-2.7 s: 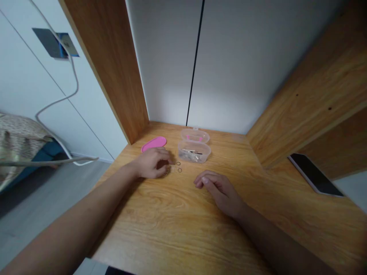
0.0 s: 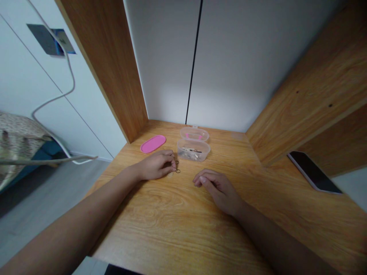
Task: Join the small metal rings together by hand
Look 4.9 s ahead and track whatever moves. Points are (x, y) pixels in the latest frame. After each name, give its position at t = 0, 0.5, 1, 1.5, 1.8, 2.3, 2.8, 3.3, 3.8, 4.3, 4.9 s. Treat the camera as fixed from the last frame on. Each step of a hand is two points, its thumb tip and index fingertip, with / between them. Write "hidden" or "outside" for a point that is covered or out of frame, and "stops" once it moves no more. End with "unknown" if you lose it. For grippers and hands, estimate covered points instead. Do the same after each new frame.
small silver ring: hidden hidden hidden hidden (194, 177) (198, 176) (196, 175) (198, 175) (191, 162) (193, 164) (199, 174)
small silver ring: hidden hidden hidden hidden (196, 178) (200, 176) (198, 175) (199, 175) (209, 167) (210, 165) (201, 174)
left hand: (176, 169)/(176, 170) (176, 167)/(176, 169) (174, 171)/(173, 172) (181, 166)/(181, 168) (196, 177)/(196, 178) (202, 176)/(199, 174) (200, 175)/(198, 173) (201, 179)/(199, 178) (193, 167)/(193, 167) (193, 166)/(194, 169) (201, 178)/(200, 177)
right hand: (201, 177)/(198, 188) (201, 178)/(198, 189) (201, 178)/(198, 189) (198, 180)/(196, 186) (196, 182)/(196, 181) (199, 178)/(197, 174) (200, 176)/(198, 175) (201, 176)/(202, 175) (209, 169)/(211, 169) (211, 168)/(211, 166) (201, 177)/(200, 175)

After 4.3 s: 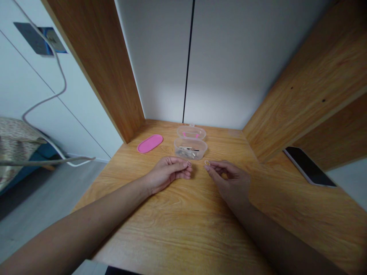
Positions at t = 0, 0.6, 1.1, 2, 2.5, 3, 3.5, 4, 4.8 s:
pink oval tray: (150, 143) (150, 143) (150, 143) (150, 143) (151, 141) (187, 139) (193, 142) (197, 138) (192, 146)
small silver ring: (189, 163) (196, 173) (197, 174) (195, 177) stops
small silver ring: (207, 163) (198, 173) (198, 174) (195, 177) stops
left hand: (189, 164)/(190, 167) (198, 176)/(197, 176) (197, 178)/(200, 177) (170, 151)/(172, 151) (155, 145)/(148, 138) (185, 147)/(184, 124) (193, 152)/(195, 135) (195, 149)/(197, 126) (194, 156)/(195, 140)
right hand: (208, 166)/(208, 164) (198, 176)/(197, 173) (198, 177)/(197, 174) (197, 179)/(197, 179) stops

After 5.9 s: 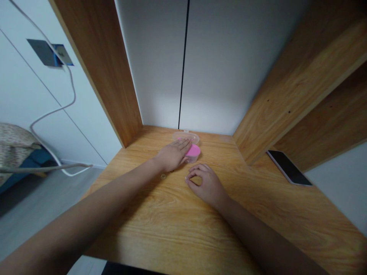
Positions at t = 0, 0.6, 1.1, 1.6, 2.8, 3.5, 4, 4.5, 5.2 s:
small silver ring: (186, 179) (189, 175) (187, 176) (187, 172) (187, 176) (187, 175) (177, 146) stops
small silver ring: (186, 179) (189, 175) (188, 176) (188, 172) (188, 176) (188, 175) (177, 146) stops
left hand: (190, 159)/(192, 144) (186, 173)/(190, 164) (188, 177)/(189, 177) (187, 174)/(188, 173) (189, 178)/(187, 178) (186, 176)/(186, 176) (175, 145)/(174, 147) (174, 142)/(174, 145) (171, 175)/(172, 165)
right hand: (189, 180)/(188, 180) (191, 177)/(189, 177) (189, 177)/(188, 177) (189, 174)/(190, 175) (190, 178)/(188, 178) (189, 177)/(187, 172) stops

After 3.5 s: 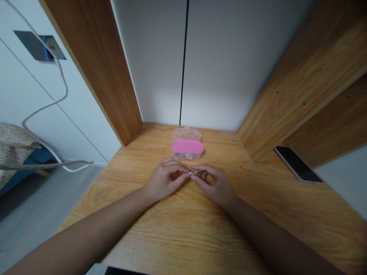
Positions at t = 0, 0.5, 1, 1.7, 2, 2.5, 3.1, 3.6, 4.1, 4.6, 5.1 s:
small silver ring: (191, 174) (179, 143) stops
small silver ring: (192, 174) (179, 143) stops
small pale ring: (166, 176) (166, 176) (166, 176) hidden hidden hidden (190, 175) (188, 173) (186, 173) (183, 162) (183, 160)
small pale ring: hidden (167, 169) (167, 169) hidden hidden hidden (191, 175) (190, 173) (188, 173) (201, 160) (202, 160)
left hand: (189, 175)/(190, 175) (177, 142)/(176, 145) (176, 140)/(176, 142) (174, 174)/(175, 163) (165, 181)/(168, 167) (166, 177)/(168, 177) (188, 176)/(189, 177) (189, 175)/(189, 173) (188, 175)/(189, 172) (185, 166)/(185, 166) (185, 166)/(183, 166)
right hand: (193, 176)/(191, 171) (195, 174)/(191, 166) (195, 174)/(191, 166) (195, 173)/(191, 168) (196, 172)/(192, 169) (195, 173)/(191, 170) (190, 178)/(189, 177) (193, 175)/(190, 175) (192, 177)/(189, 178) (201, 163)/(199, 167) (201, 163)/(199, 167)

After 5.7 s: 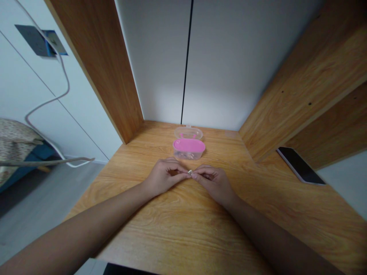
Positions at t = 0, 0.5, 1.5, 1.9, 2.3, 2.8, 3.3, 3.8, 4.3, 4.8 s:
small pale ring: (190, 172) (189, 176) (180, 154) (179, 149) (178, 146) stops
small pale ring: (191, 172) (190, 176) (180, 154) (179, 149) (178, 146) stops
small dark ring: (172, 164) (172, 164) (172, 164) (172, 164) (172, 164) (172, 164) (172, 164) (172, 164) (172, 164) (190, 177)
left hand: (191, 177)/(190, 176) (190, 181)/(192, 180) (177, 154)/(179, 154) (177, 145)/(176, 147) (174, 137)/(174, 139) (162, 169)/(167, 165) (164, 168)/(163, 169) (167, 166)/(168, 164) (171, 164)/(170, 165) (188, 178)/(188, 178)

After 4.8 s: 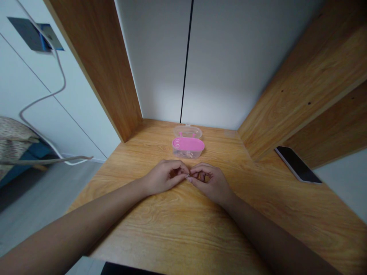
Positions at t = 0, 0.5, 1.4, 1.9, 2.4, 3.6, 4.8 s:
small dark ring: (189, 176) (188, 175) (189, 174) (188, 175) (188, 173) (204, 155) (189, 172)
small light green ring: hidden (187, 175) (187, 174) (187, 175) (187, 173) (180, 154) (188, 172)
left hand: (187, 176)/(187, 177) (188, 179)/(189, 174) (188, 176)/(189, 176) (187, 176)/(188, 176) (187, 176)/(187, 176) (181, 155)/(180, 157) (188, 176)/(188, 176)
right hand: (188, 179)/(188, 176) (191, 176)/(190, 176) (190, 175)/(188, 175) (189, 177)/(188, 177) (191, 175)/(189, 177) (205, 158)/(202, 163) (190, 173)/(189, 171)

